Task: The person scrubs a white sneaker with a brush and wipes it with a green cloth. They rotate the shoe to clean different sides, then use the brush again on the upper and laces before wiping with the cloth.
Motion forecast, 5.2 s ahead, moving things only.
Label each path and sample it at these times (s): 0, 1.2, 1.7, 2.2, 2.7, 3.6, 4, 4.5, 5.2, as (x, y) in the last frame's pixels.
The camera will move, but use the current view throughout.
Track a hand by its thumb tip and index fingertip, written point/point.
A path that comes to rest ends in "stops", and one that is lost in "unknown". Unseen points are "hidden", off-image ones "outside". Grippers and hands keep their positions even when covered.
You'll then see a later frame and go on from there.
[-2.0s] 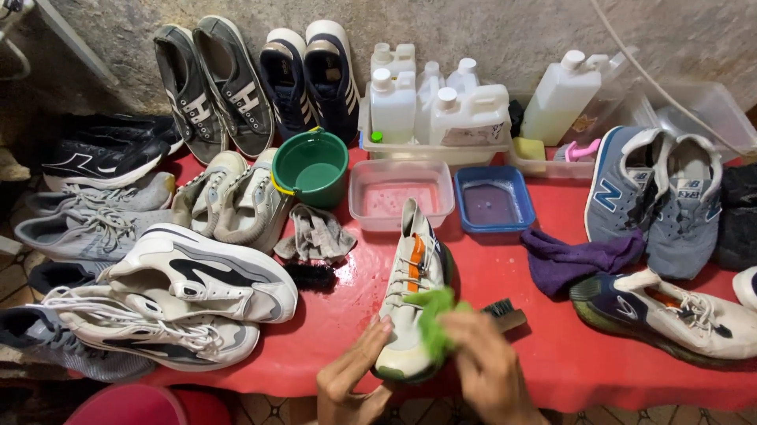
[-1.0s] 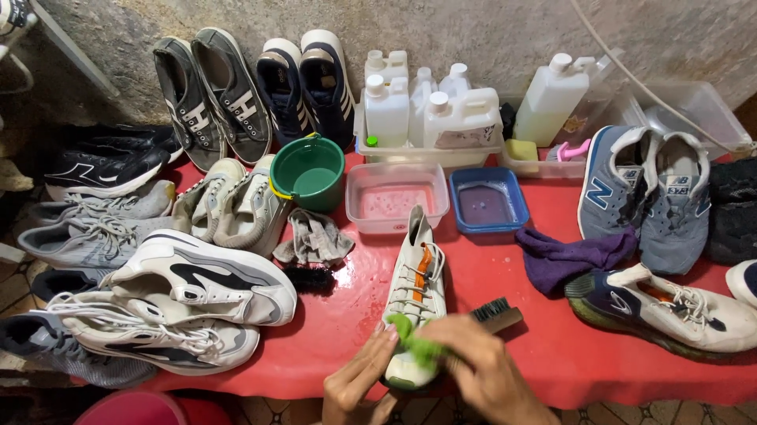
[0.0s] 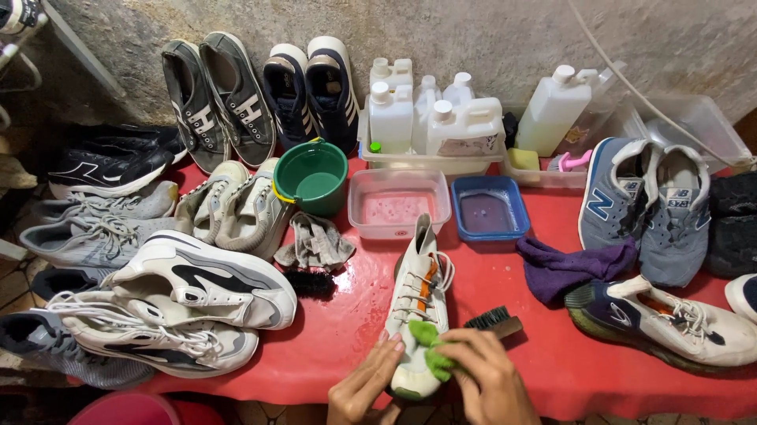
white sneaker with orange tongue stripe: (419, 312) (412, 300) (400, 305) (405, 312) (396, 323) (387, 330) (391, 330) (402, 325) (401, 317)
green cloth: (433, 349) (449, 362) (463, 337) (464, 341) (429, 376) (417, 391) (539, 319) (551, 324) (551, 324)
left hand: (406, 407)/(400, 348) (394, 380)/(386, 340) (423, 372)/(409, 336) (425, 384)/(404, 321) (404, 407)/(395, 349) (386, 380)/(388, 377) (390, 372)/(390, 369) (381, 347)/(378, 343) (379, 310)/(372, 308)
right hand: (454, 362)/(437, 353) (452, 375)/(440, 362) (470, 352)/(470, 326) (472, 352)/(469, 332) (435, 383)/(428, 373) (423, 401)/(415, 394) (540, 323)/(537, 306) (471, 345)/(468, 330) (445, 358)/(418, 324)

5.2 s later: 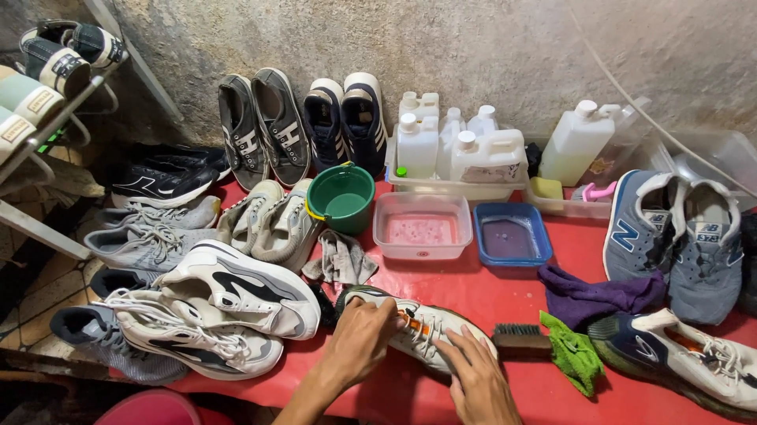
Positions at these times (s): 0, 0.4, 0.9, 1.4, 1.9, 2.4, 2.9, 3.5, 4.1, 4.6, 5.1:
white sneaker with orange tongue stripe: (419, 333) (425, 331) (411, 322) (409, 318) (403, 319) (402, 316) (402, 316) (414, 342) (388, 328) (396, 337) (396, 344)
left hand: (397, 324)/(391, 321) (387, 307)/(382, 303) (396, 268)/(390, 284) (384, 312)/(354, 268) (386, 326)/(351, 268) (387, 319)/(351, 263) (386, 322)/(349, 262) (366, 349)/(354, 311) (419, 409)/(415, 373) (408, 371)/(404, 345) (402, 356)/(410, 355)
right hand: (461, 379)/(435, 342) (434, 378)/(443, 326) (448, 332)/(440, 308) (441, 329)/(440, 299) (431, 327)/(439, 301) (426, 319)/(430, 299) (421, 324)/(435, 300) (430, 356)/(443, 336) (426, 341)/(422, 329) (417, 380)/(446, 363) (432, 388)/(439, 371)

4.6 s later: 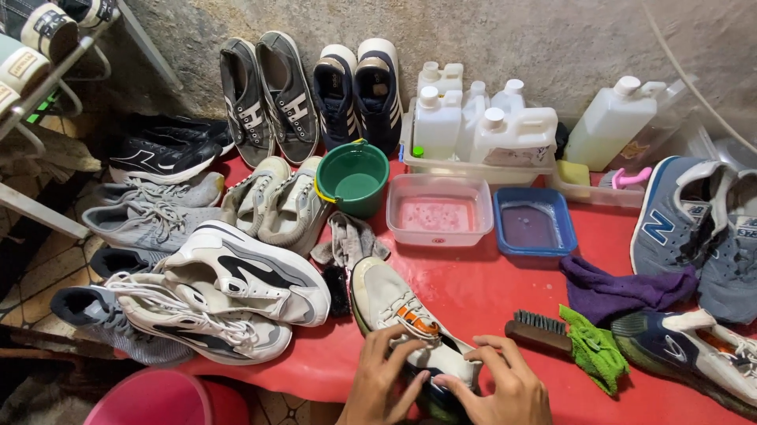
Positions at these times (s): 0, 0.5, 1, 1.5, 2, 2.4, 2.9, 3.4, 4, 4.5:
white sneaker with orange tongue stripe: (414, 333) (415, 341) (432, 352) (432, 346) (441, 344) (439, 333) (444, 334) (442, 341) (443, 354) (450, 351)
left hand: (428, 370)/(423, 343) (422, 356)/(431, 355) (426, 344)/(450, 338) (479, 335)/(469, 325) (473, 322)/(470, 325) (449, 293)/(465, 292) (433, 296)/(447, 288) (428, 331)/(451, 302) (428, 367)/(416, 340) (438, 386)/(425, 359)
right hand: (435, 377)/(466, 361) (450, 385)/(456, 367) (487, 349)/(480, 353) (490, 316)/(494, 310) (496, 313)/(495, 310) (506, 291)/(497, 295) (512, 294)/(497, 300) (508, 306)/(494, 304) (486, 311)/(491, 282) (443, 368)/(466, 326)

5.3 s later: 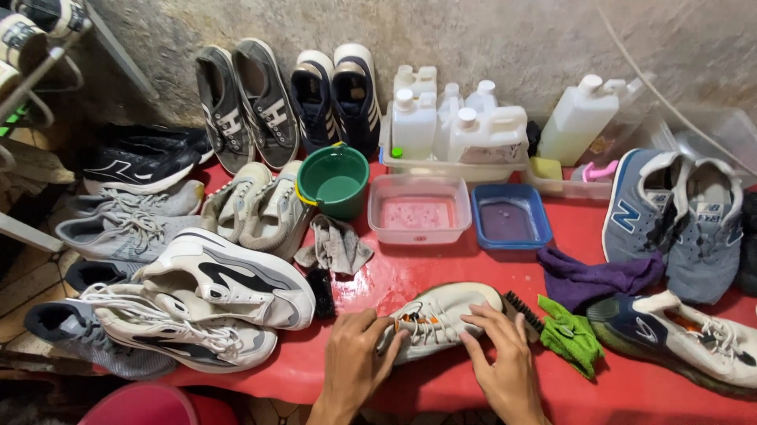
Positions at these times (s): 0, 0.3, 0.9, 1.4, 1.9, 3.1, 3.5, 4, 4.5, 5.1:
white sneaker with orange tongue stripe: (435, 321) (436, 319) (439, 323) (434, 322) (432, 321) (430, 322) (421, 320) (422, 317) (412, 337) (409, 343)
wooden scrub brush with dark bristles: (523, 316) (523, 316) (523, 316) (516, 320) (533, 289) (483, 247) (435, 315) (417, 345) (452, 353) (439, 371)
left hand: (405, 332)/(394, 325) (415, 325)/(405, 325) (401, 320)/(391, 323) (397, 318)/(393, 323) (393, 325)/(388, 330) (391, 329)/(383, 338) (389, 326)/(389, 333) (386, 328)/(389, 327) (397, 322)/(395, 314) (410, 315)/(388, 302)
right hand: (463, 337)/(460, 320) (448, 339)/(451, 321) (481, 341)/(475, 323) (506, 339)/(516, 307) (530, 301)/(542, 275) (500, 261)/(482, 233) (421, 341)/(425, 296) (404, 366)/(405, 335) (431, 364)/(438, 339) (417, 386)/(424, 355)

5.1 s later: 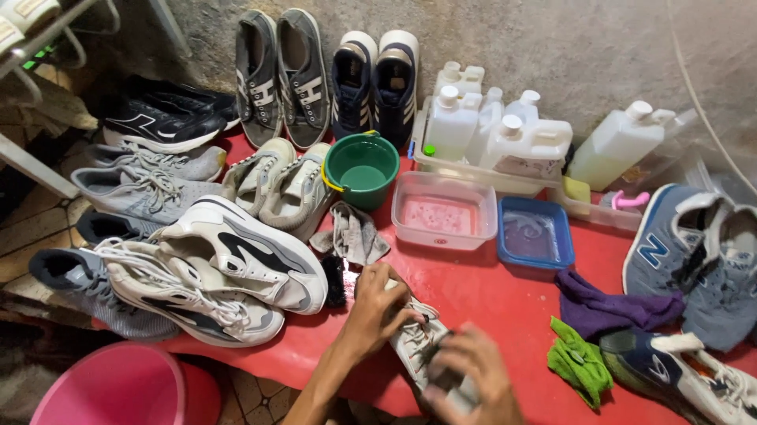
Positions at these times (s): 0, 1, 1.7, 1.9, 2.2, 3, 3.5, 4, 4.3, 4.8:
white sneaker with orange tongue stripe: (421, 345) (424, 349) (419, 343) (422, 344) (421, 345) (421, 344) (424, 345) (430, 351) (432, 356) (440, 362)
wooden scrub brush with dark bristles: (451, 378) (463, 363) (438, 390) (441, 389) (430, 396) (438, 398) (456, 380) (471, 369) (470, 390) (492, 361)
left hand: (426, 316)/(405, 300) (427, 322)/(404, 308) (429, 321)/(406, 309) stops
right hand: (425, 389)/(437, 359) (440, 372)/(449, 340) (415, 413)/(417, 382) (415, 400)/(418, 369) (409, 414)/(410, 380) (414, 422)/(411, 387) (428, 390)/(435, 369) (446, 380)/(453, 351) (447, 397)/(450, 369) (479, 377)/(488, 344)

